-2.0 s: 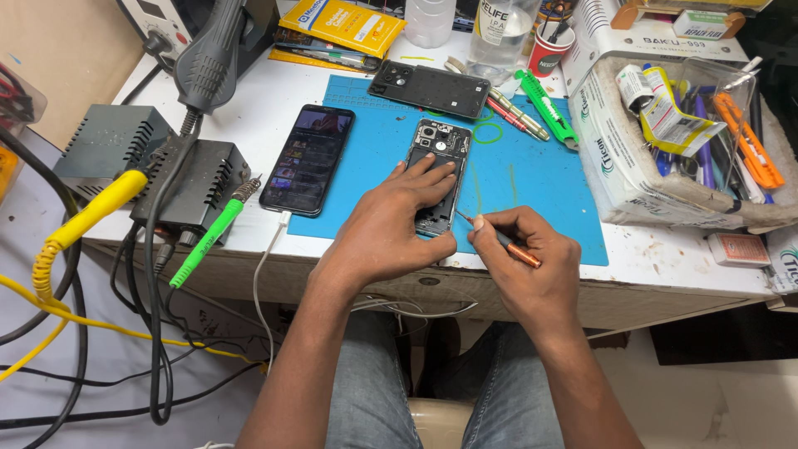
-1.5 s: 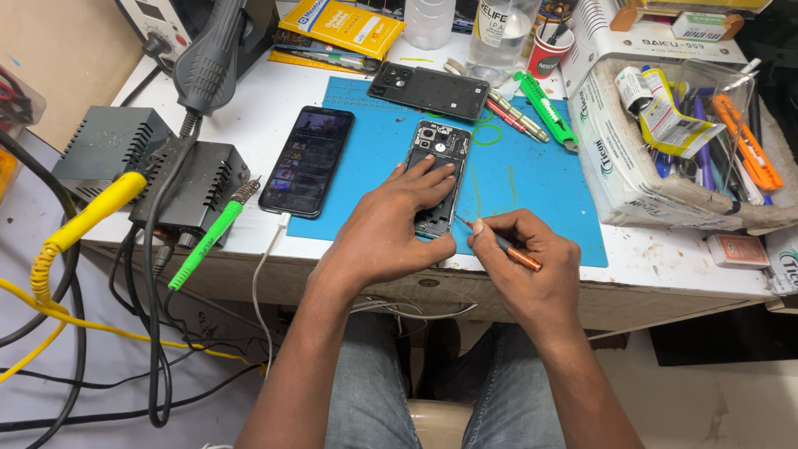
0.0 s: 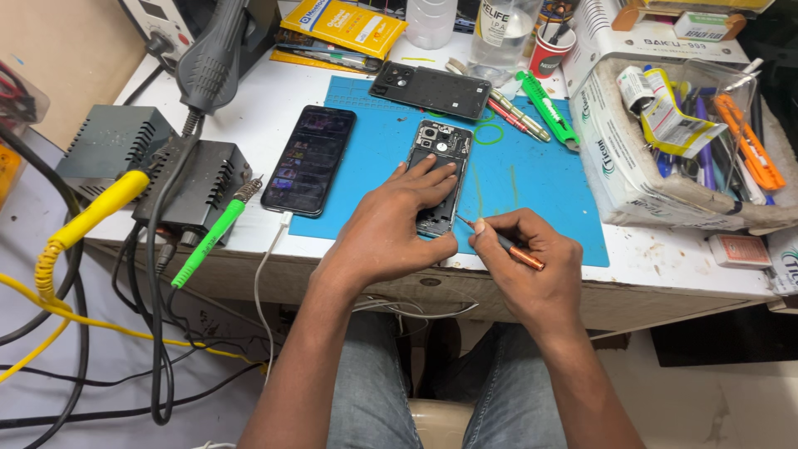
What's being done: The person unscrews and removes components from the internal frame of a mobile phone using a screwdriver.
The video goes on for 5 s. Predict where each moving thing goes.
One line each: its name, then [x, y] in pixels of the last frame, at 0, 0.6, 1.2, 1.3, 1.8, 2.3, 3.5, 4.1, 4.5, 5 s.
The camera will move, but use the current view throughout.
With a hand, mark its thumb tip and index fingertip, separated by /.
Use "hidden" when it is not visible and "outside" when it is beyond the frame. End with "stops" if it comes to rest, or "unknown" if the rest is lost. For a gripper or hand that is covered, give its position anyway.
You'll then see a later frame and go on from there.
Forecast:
precision screwdriver with copper-colored end: [503, 242] [488, 223] [537, 198] [540, 179] [534, 222] [503, 239] stops
left hand: [453, 240]/[450, 178] [448, 241]/[451, 178] [448, 239]/[450, 175] [447, 240]/[449, 174] [448, 236]/[448, 177] [443, 204]/[452, 175] stops
right hand: [480, 227]/[481, 226] [461, 224]/[459, 207] [507, 180]/[526, 181] [504, 177]/[520, 156] [515, 208]/[514, 192] [479, 229]/[483, 226] stops

